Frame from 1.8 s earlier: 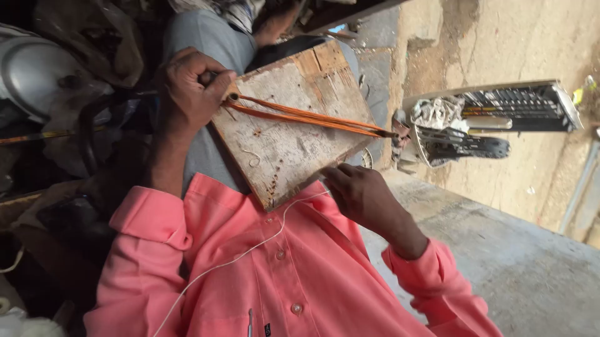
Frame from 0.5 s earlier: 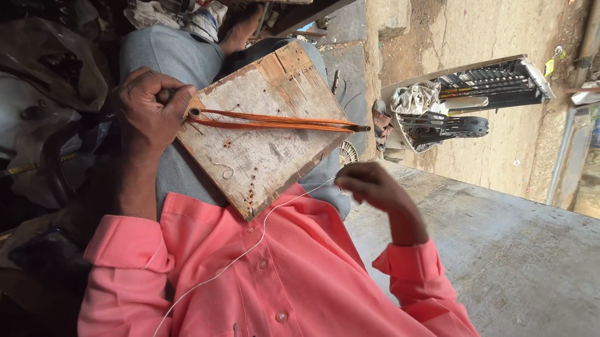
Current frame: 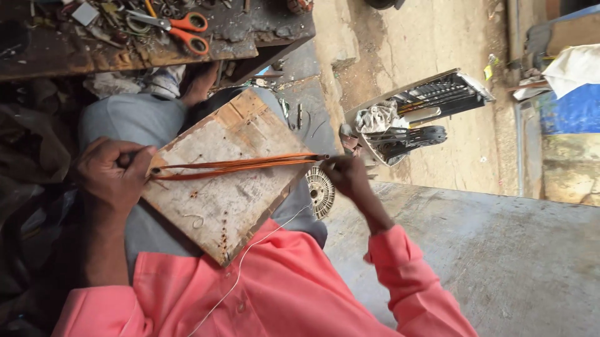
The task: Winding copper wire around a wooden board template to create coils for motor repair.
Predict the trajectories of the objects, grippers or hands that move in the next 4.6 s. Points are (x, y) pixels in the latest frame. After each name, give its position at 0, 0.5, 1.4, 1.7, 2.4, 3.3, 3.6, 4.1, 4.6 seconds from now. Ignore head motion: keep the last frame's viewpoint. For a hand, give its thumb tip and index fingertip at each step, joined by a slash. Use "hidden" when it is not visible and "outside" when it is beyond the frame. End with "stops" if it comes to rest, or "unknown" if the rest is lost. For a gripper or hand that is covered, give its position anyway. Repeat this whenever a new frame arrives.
wooden winding board: (228, 175) (232, 159) (209, 167) (217, 160) (226, 166) (231, 166) (232, 159) (229, 178) (225, 179)
copper wire coil: (239, 166) (244, 155) (212, 158) (229, 152) (234, 159) (237, 160) (236, 162) (222, 165) (220, 163)
left hand: (151, 149)/(139, 156) (154, 138)/(145, 140) (136, 135)/(126, 135) (146, 135)/(137, 135) (149, 138)/(136, 143) (151, 143)/(139, 147) (148, 149)/(137, 151) (131, 154)/(128, 154) (132, 155)/(117, 138)
right hand: (323, 167)/(325, 165) (158, 211)/(166, 211) (174, 134)/(181, 123) (290, 147)/(289, 146) (316, 174)/(317, 172) (284, 257)/(289, 252) (157, 217)/(165, 213) (150, 169)/(158, 160) (136, 181)/(141, 188)

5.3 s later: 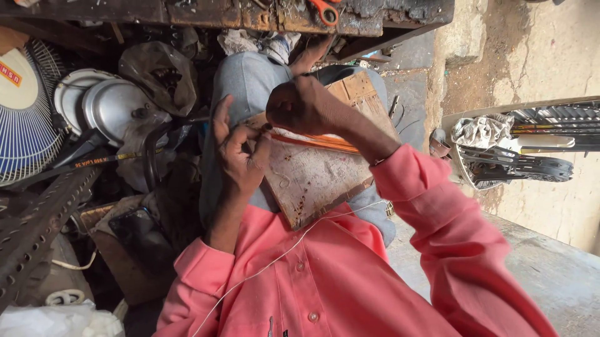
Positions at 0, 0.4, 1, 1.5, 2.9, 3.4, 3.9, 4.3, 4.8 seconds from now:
wooden winding board: (317, 157) (317, 157) (317, 157) (317, 157) (317, 157) (317, 157) (348, 134) (333, 144) (332, 143)
copper wire coil: (328, 143) (315, 145) (365, 151) (324, 146) (371, 153) (353, 147) (362, 147) (331, 140) (331, 140)
white string: (286, 253) (286, 253) (286, 253) (286, 253) (286, 253) (286, 253) (286, 253) (286, 253) (271, 247)
left hand: (266, 134)/(259, 138) (261, 130)/(255, 128) (255, 127)/(249, 128) (309, 88)/(333, 79) (254, 124)/(256, 117) (291, 119)/(296, 95) (289, 118)/(283, 120) (282, 118)/(277, 120) (275, 116)/(269, 124)
right hand: (273, 117)/(275, 115) (267, 115)/(267, 106) (287, 113)/(290, 111) (346, 132)/(346, 126) (282, 125)/(275, 120) (298, 127)/(297, 121) (321, 122)/(314, 101) (378, 192)/(380, 187) (399, 189)/(396, 186)

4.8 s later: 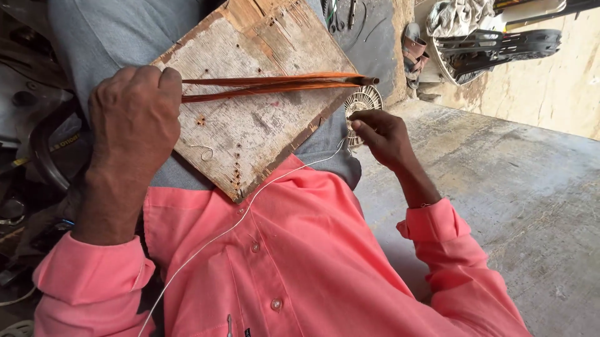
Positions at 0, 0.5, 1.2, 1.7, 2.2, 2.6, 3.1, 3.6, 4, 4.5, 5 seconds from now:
wooden winding board: (258, 96) (257, 97) (254, 97) (253, 94) (242, 98) (240, 109) (240, 105) (252, 95) stops
white string: (234, 226) (235, 225) (255, 232) (368, 239) (256, 253) (237, 230) (250, 205) (258, 196) stops
left hand: (163, 85)/(160, 99) (161, 85)/(161, 99) (160, 87)/(160, 102) (165, 87)/(165, 100) (162, 93)/(162, 97) (166, 97)/(161, 108) (166, 95)/(165, 90) (186, 93)/(170, 86) (172, 46)/(159, 58) (167, 84)/(168, 63) (165, 73)/(165, 80)
right hand: (354, 127)/(351, 124) (389, 109)/(389, 107) (458, 110)/(441, 104) (492, 82)/(480, 75) (284, 89)/(279, 81) (176, 24)/(179, 23) (193, 92)/(189, 91) (194, 86)/(192, 87) (192, 90)/(191, 81) (190, 81)/(195, 84) (193, 83)/(196, 86)

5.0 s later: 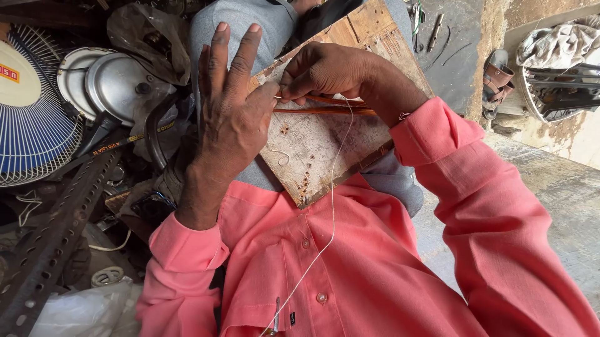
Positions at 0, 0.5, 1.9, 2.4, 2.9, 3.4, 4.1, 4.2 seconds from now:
white string: (333, 217) (331, 214) (317, 205) (295, 223) (283, 226) (282, 229) (284, 223) (285, 225)
left hand: (269, 92)/(267, 97) (277, 89)/(265, 98) (278, 97)/(270, 101) (283, 105)/(276, 104) (281, 106)/(280, 100) (279, 102)/(275, 105) (275, 103)/(270, 105) (280, 111)/(276, 109)
right hand: (287, 99)/(288, 102) (288, 99)/(287, 98) (285, 97)/(281, 95) (292, 102)/(290, 102) (291, 105)/(293, 101) (298, 104)/(293, 96) (302, 112)/(298, 109) (299, 105)/(294, 108)

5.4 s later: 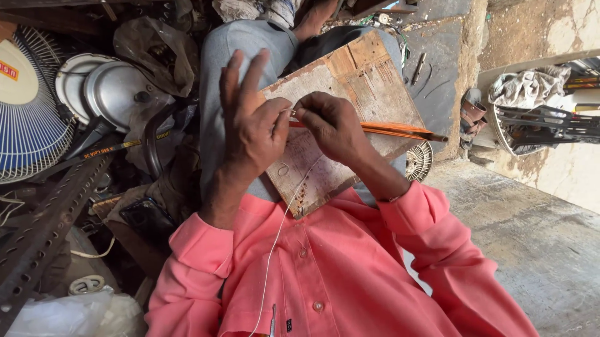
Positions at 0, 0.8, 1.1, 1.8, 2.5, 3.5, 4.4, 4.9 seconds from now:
white string: (279, 229) (277, 227) (277, 223) (275, 222) (273, 223) (277, 222) (262, 232) (262, 232)
orange-handled scissors: hidden hidden hidden hidden (307, 130) (328, 141) (335, 159) (334, 143)
left hand: (289, 111)/(284, 110) (290, 105)/(290, 99) (285, 104)/(281, 87) (289, 111)/(282, 106) (295, 107)/(291, 106) (258, 83)/(249, 79) (292, 106)/(285, 97) (292, 107)/(287, 107)
right hand: (302, 112)/(301, 109) (299, 95)/(299, 90) unknown

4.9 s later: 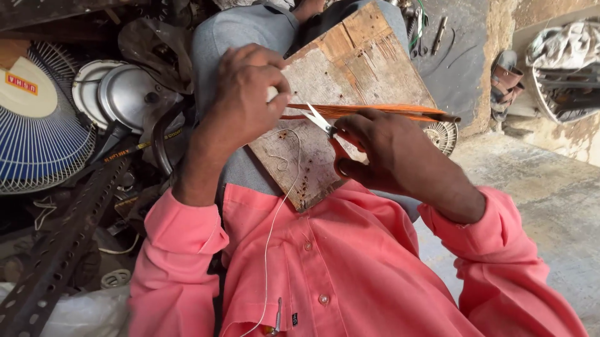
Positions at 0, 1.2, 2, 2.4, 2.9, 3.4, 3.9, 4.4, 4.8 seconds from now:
white string: (270, 229) (270, 229) (270, 229) (270, 229) (270, 229) (270, 229) (280, 222) (263, 270) (277, 248)
orange-handled scissors: (333, 133) (310, 122) (335, 167) stops
left hand: (285, 99)/(280, 99) (249, 90)/(248, 93) (266, 113)/(260, 116) (273, 115)/(258, 124) (267, 112)/(258, 119) (264, 111)/(257, 112) (219, 151)/(211, 143) (261, 199)/(262, 180) (257, 147)/(254, 138)
right hand: (339, 166)/(337, 130) (319, 155)/(315, 119) (349, 171)/(342, 150) (343, 108)/(340, 88) (281, 109)/(274, 92) (292, 118)/(291, 106) (298, 120)/(293, 108) (295, 193)/(284, 191) (344, 161)/(339, 162)

